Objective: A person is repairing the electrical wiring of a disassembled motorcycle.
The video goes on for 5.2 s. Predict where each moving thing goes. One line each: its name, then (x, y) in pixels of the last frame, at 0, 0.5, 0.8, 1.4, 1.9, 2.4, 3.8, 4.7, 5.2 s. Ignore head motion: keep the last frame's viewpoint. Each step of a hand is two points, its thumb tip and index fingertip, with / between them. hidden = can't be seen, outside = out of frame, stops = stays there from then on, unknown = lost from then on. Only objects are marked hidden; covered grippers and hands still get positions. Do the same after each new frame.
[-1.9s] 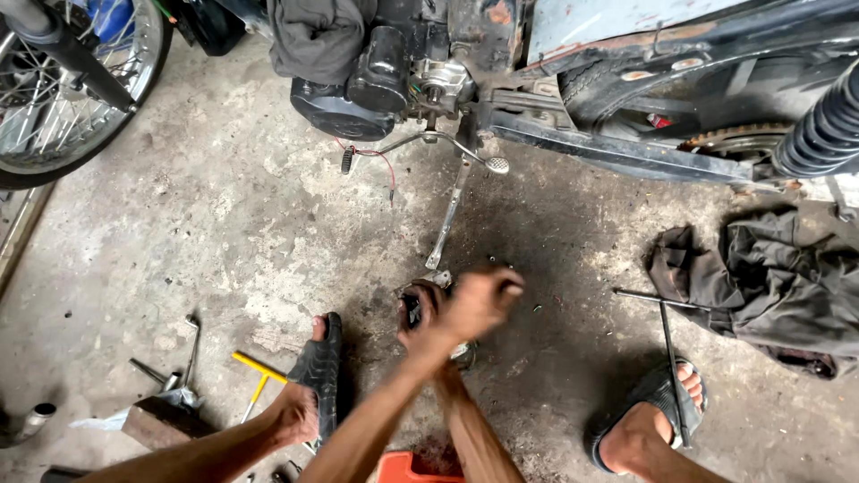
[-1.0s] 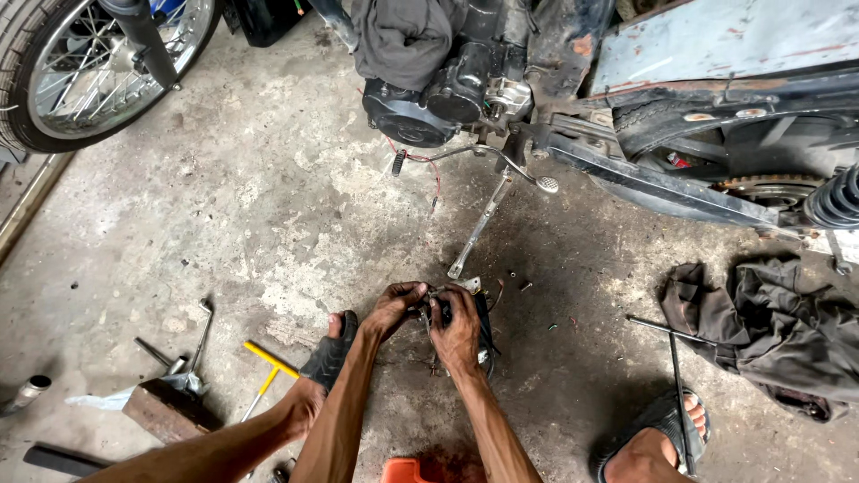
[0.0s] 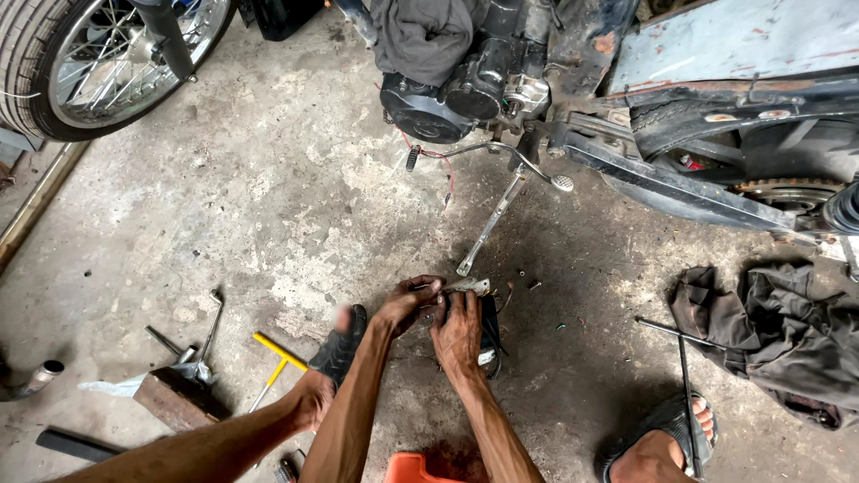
small metal nut: (521, 272) (521, 272) (521, 272) (521, 272) (521, 272) (521, 272) (521, 272) (502, 263) hidden
left hand: (436, 286)/(441, 278) (430, 293)/(434, 278) (427, 296)/(432, 279) (431, 294)/(436, 281) (429, 301)/(436, 279) (478, 277)/(487, 281) (490, 286)/(490, 287) (519, 263)/(514, 259) (482, 279)/(479, 277)
right hand: (443, 298)/(446, 302) (441, 301)/(445, 306) (439, 300)/(445, 304) (438, 302)/(442, 305) (439, 301)/(443, 303) (534, 291)/(548, 272) (474, 294)/(490, 289) stops

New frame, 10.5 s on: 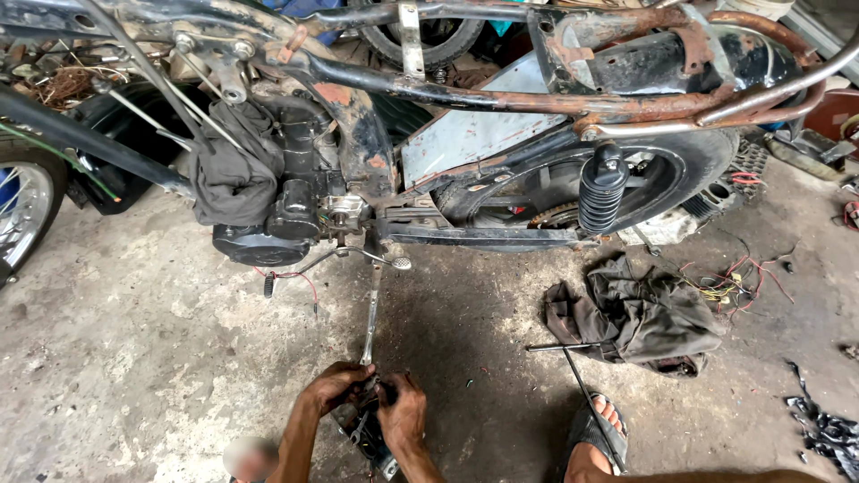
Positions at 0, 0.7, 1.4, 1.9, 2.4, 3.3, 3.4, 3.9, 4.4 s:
right hand: (375, 380)/(381, 381) (375, 382)/(379, 382) (375, 388)/(379, 385) (373, 380)/(379, 385) (378, 381)/(379, 387) (376, 383)/(381, 380) (376, 384)/(380, 380) (382, 399)/(383, 381) (377, 383)/(379, 386)

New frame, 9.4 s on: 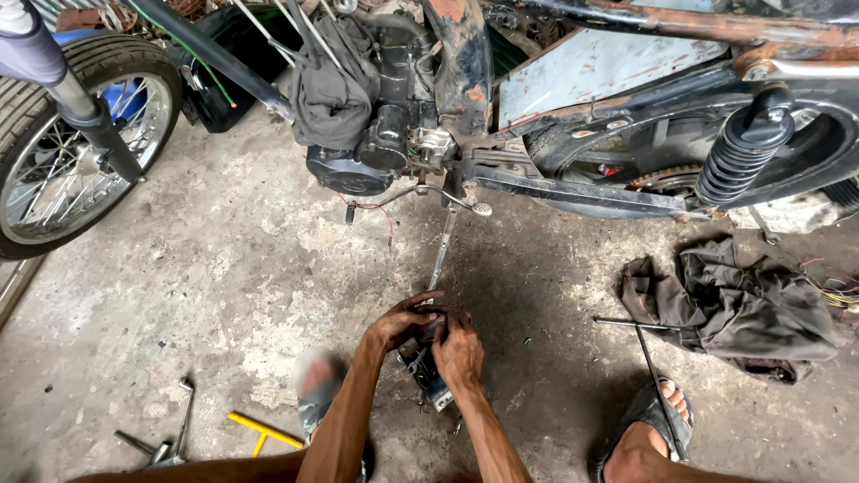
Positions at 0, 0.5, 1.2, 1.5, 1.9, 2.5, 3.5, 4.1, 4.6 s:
left hand: (436, 318)/(442, 293) (438, 319)/(443, 293) (437, 320)/(442, 292) (437, 320)/(443, 291) (439, 321)/(444, 291) (438, 322)/(444, 292) (404, 344)/(406, 340) (399, 346)/(409, 335) (397, 347)/(410, 334)
right hand: (439, 323)/(444, 324) (440, 323)/(446, 326) (442, 324)/(444, 324) (442, 325)/(445, 326) (441, 323)/(445, 327) (440, 323)/(446, 323) (403, 354)/(409, 353) stops

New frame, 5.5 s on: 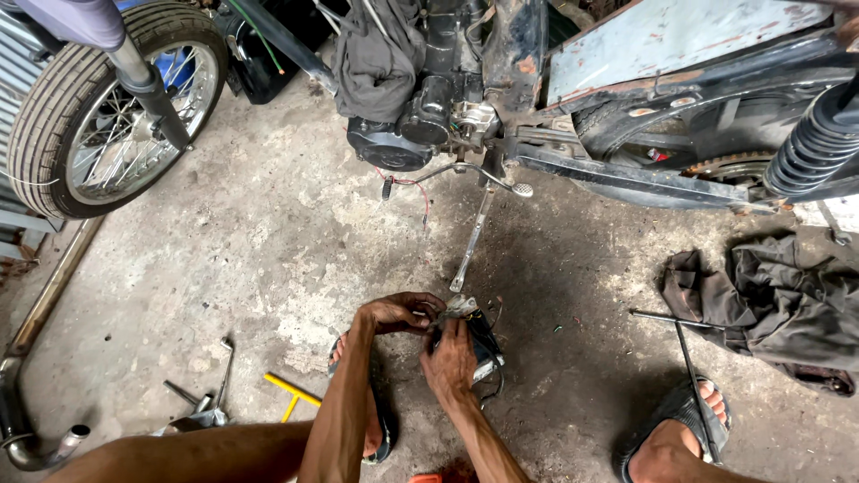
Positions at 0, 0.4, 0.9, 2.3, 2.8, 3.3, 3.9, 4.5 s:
black electrical box with metal bracket and wires: (471, 343) (473, 343) (471, 345) (472, 327) (459, 314) (466, 307) stops
left hand: (427, 327)/(443, 309) (427, 327)/(444, 309) (427, 327)/(444, 309) (437, 303)/(443, 284) (444, 279)/(441, 265) (467, 361)/(483, 362) (467, 347)/(466, 355) (464, 346)/(466, 347)
right hand: (432, 329)/(442, 326) (432, 329)/(439, 327) (429, 329)/(439, 329) (436, 306)/(443, 303) (443, 282)/(446, 281) (478, 349)/(484, 343) (472, 349)/(474, 342) (469, 344)/(476, 346)

